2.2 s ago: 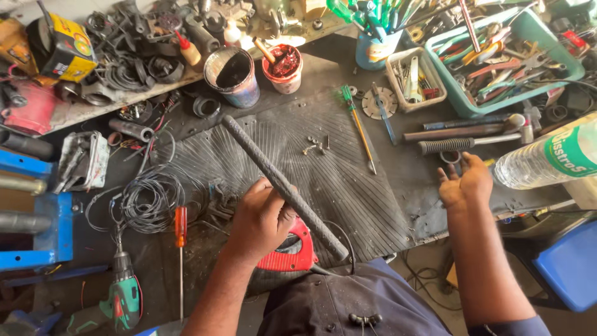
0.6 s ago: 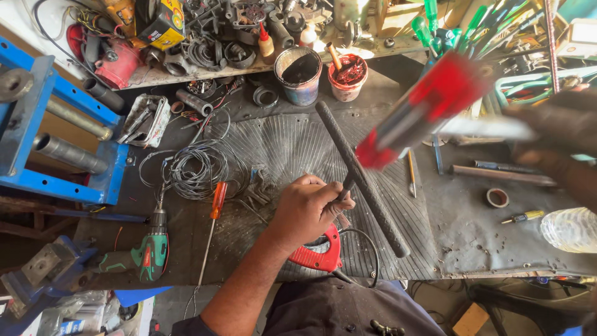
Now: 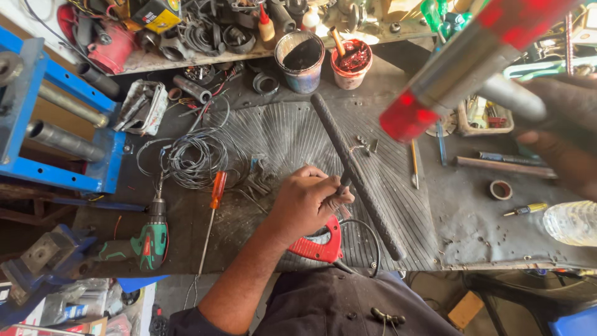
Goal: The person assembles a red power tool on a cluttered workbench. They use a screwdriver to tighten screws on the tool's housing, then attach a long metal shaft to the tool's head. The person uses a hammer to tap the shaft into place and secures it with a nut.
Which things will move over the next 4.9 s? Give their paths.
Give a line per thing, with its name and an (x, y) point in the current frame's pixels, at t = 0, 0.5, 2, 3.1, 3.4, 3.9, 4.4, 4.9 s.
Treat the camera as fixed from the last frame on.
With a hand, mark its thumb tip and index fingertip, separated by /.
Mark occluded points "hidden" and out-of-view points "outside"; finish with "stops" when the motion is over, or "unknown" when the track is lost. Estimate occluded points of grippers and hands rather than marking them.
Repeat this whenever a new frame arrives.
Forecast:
metal T-handle wrench: (355, 175) (346, 176) (361, 170) (344, 147) (347, 154) (358, 152) (344, 184) (337, 182)
red-tipped mallet with black grip: (518, 100) (469, 115) (456, 172) stops
left hand: (353, 199)/(344, 192) (351, 198)/(341, 192) (348, 201)/(344, 192) (346, 185)/(341, 179) (347, 189)/(342, 180) (353, 191)/(346, 181) (341, 203)/(344, 188) (333, 202)/(336, 187)
right hand: (509, 138)/(491, 106) (496, 145)/(490, 108) (368, 131)/(345, 178) (337, 167)/(332, 152) (338, 172)/(335, 157) (356, 173)/(348, 160) (335, 201)/(344, 186) (341, 193)/(330, 183)

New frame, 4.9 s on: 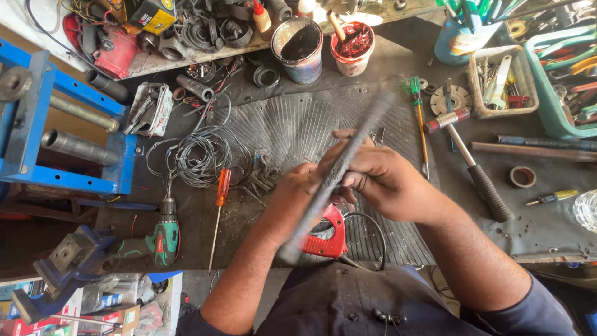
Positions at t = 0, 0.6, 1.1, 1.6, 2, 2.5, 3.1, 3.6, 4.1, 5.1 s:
metal T-handle wrench: (336, 175) (368, 171) (363, 160) (360, 159) (326, 185) (342, 163) (368, 181) (360, 178) (355, 181) (368, 179)
left hand: (335, 196)/(338, 180) (351, 195)/(348, 180) (351, 190)/(346, 177) (349, 190)/(345, 177) (339, 205)/(335, 193) (348, 193)/(347, 177) (351, 203)/(356, 186) (351, 201)/(355, 188) (350, 204)/(358, 177) (356, 199)/(349, 184)
right hand: (335, 189)/(324, 179) (337, 192)/(337, 156) (342, 179)/(346, 127) (340, 180)/(343, 130) (321, 208)/(314, 169) (327, 185)/(336, 166) (344, 195)/(354, 174) (343, 188)/(347, 171) (343, 195)/(345, 164) (349, 189)/(349, 173)

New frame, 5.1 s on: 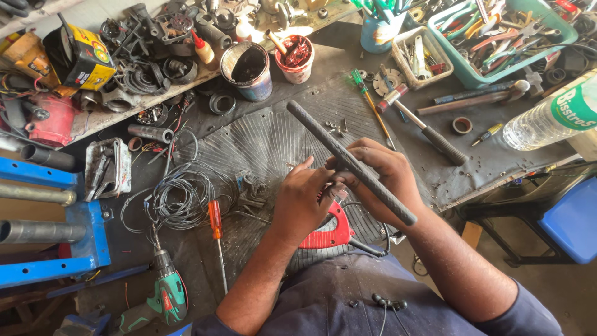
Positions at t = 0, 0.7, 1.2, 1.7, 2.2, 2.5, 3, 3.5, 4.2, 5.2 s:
metal T-handle wrench: (349, 163) (342, 160) (343, 166) (340, 148) (363, 84) (343, 114) (313, 153) (310, 164) (186, 206) (197, 211)
red power tool: (326, 223) (326, 224) (325, 224) (325, 224) (325, 223) (323, 223) (323, 223) (327, 219) (301, 217) (299, 224)
left hand: (343, 185)/(332, 174) (343, 187)/(336, 165) (341, 183)/(337, 182) (338, 182)/(332, 156) (324, 174)/(324, 140) (334, 177)/(326, 146) (332, 182)/(321, 171) (323, 177)/(322, 169) (260, 189)/(255, 185) (267, 190)/(260, 186)
right hand: (339, 176)/(335, 163) (333, 177)/(332, 163) (329, 179)/(335, 166) (329, 167)/(332, 152) (348, 112)/(344, 102) (334, 143)/(332, 126) (326, 172)/(315, 157) (324, 175)/(308, 142) (313, 237)/(311, 183) (318, 238)/(309, 191)

